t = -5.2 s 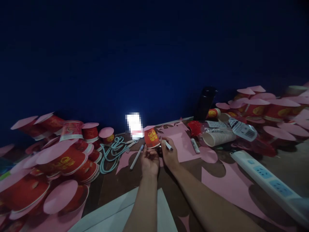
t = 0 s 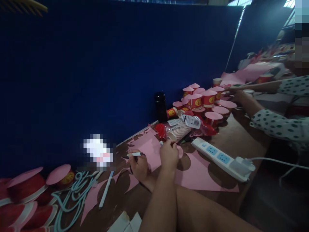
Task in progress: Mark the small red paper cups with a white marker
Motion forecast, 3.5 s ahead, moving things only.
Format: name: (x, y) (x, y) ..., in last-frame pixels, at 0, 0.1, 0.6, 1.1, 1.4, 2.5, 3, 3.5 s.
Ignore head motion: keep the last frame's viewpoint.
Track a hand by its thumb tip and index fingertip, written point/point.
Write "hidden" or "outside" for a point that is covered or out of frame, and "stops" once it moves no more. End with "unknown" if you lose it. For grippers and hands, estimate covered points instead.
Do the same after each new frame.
red paper cup with white base: hidden hidden hidden hidden hidden (166, 138) (171, 142) (170, 144)
white glue stick: (162, 143) hidden hidden hidden hidden (152, 159) stops
left hand: (176, 143)/(178, 141) (174, 141)/(175, 139) (176, 141)/(180, 142) (173, 138)/(175, 138) (170, 139)/(171, 138) (174, 139)/(165, 131) (174, 143)/(172, 134) (170, 144)/(171, 139)
right hand: (129, 154)/(131, 148) (130, 153)/(131, 150) (133, 152)/(134, 148) (134, 151)/(132, 153) (133, 152)/(130, 156) (131, 154)/(129, 157) (130, 155)/(128, 157) unknown

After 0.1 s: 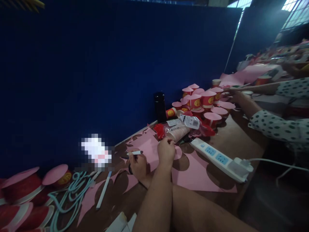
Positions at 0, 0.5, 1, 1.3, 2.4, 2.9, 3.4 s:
red paper cup with white base: hidden hidden hidden hidden (165, 139) (170, 143) (169, 145)
left hand: (173, 142)/(174, 140) (175, 142)/(178, 142) (172, 139)/(174, 139) (168, 139)/(170, 138) (173, 140)/(164, 132) (173, 144)/(171, 134) (169, 145)/(170, 140)
right hand: (129, 154)/(129, 150) (131, 153)/(133, 148) (132, 152)/(130, 154) (131, 153)/(129, 156) (130, 155)/(128, 158) (128, 156)/(126, 158) unknown

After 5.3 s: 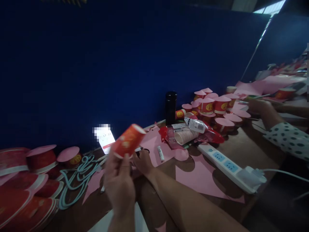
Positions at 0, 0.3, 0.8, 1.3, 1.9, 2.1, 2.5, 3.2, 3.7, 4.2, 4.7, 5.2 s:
white marker: (138, 150) (143, 149) (139, 155) (148, 160) (162, 144) (166, 138) (168, 138) (153, 189) (144, 202) (143, 208) stops
red paper cup with white base: (129, 141) (108, 156) (103, 152) (115, 149) (119, 148) (121, 147) (124, 148) (119, 148) (103, 152) (137, 147) (162, 142) (153, 149)
left hand: (127, 156)/(116, 147) (107, 166)/(104, 164) (102, 164)/(101, 162) (111, 161)/(111, 160) (114, 160)/(112, 161) (116, 159)/(115, 160) (121, 159)/(118, 159) (114, 161)/(112, 160) (102, 164)/(101, 164) (133, 160)/(133, 157) (139, 159)/(140, 156) unknown
right hand: (134, 150)/(132, 153) (137, 148)/(135, 144) (134, 151)/(132, 145) (141, 161)/(139, 153) (156, 144)/(156, 138) (161, 139)/(160, 134) (165, 138)/(163, 133) (150, 193)/(140, 193) (148, 194)/(136, 190) (140, 171)/(147, 146) (157, 150)/(165, 138) (150, 159)/(154, 145)

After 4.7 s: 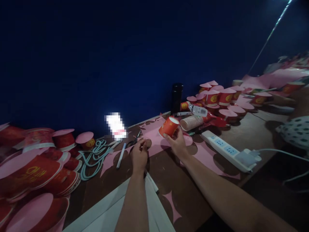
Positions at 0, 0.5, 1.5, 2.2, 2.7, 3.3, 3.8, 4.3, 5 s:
white marker: (153, 183) (153, 183) (153, 183) (153, 183) (153, 183) (153, 183) (153, 183) (153, 183) (149, 177)
red paper cup with white base: (169, 128) (161, 134) (163, 131) (143, 142) (134, 143) (109, 151) (97, 154) (101, 152) (105, 149)
right hand: (165, 134)/(171, 125) (158, 142)/(162, 131) (159, 139)/(164, 128) (155, 150)/(156, 135) (172, 127)/(173, 127) (160, 134)/(159, 133) (131, 146)/(131, 147) (118, 156)/(118, 153) (147, 169)/(151, 164)

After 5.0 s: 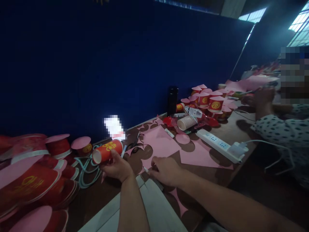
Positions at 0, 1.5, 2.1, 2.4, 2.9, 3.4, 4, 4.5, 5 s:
white marker: (153, 177) (170, 137) (179, 131) (177, 132) (175, 133) (173, 133) (167, 139) (164, 139) (164, 141)
red paper cup with white base: (108, 152) (145, 141) (165, 145) (165, 146) (165, 146) (169, 147) (166, 145) (163, 147) (164, 149)
left hand: (113, 151)/(103, 154) (150, 144)/(138, 139) (169, 148)/(158, 140) (169, 149)/(159, 141) (169, 149)/(159, 141) (154, 148)/(150, 144) (157, 165)/(159, 161) (157, 166)/(161, 162) (156, 167)/(160, 164)
right hand: (152, 169)/(154, 164) (174, 132)/(167, 128) (176, 128)/(175, 128) (175, 130)/(173, 129) (173, 133)/(172, 130) (170, 140)/(170, 128) (164, 150)/(163, 133) (162, 151)/(161, 135) (161, 151)/(159, 135)

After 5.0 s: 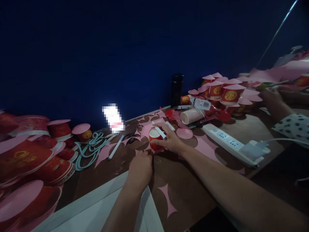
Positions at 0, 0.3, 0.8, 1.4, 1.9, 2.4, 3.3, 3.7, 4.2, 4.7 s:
white marker: (160, 132) (161, 133) (161, 132) (162, 131) (161, 132) (162, 132) (171, 123) (172, 125) (171, 127) (170, 131)
left hand: (148, 160)/(154, 156) (144, 156)/(149, 153) (141, 131)/(143, 124) (144, 137)/(141, 131) (144, 137)/(142, 131) (151, 134)/(150, 128) (158, 136)/(159, 133) (158, 136)/(156, 129) stops
right hand: (153, 142)/(153, 126) (153, 142)/(153, 126) (154, 141)/(154, 125) (154, 142)/(154, 126) (153, 143)/(154, 127) (154, 141)/(154, 126) (169, 122)/(169, 126) (167, 128)/(170, 134) (166, 131)/(167, 135) (166, 135)/(167, 137)

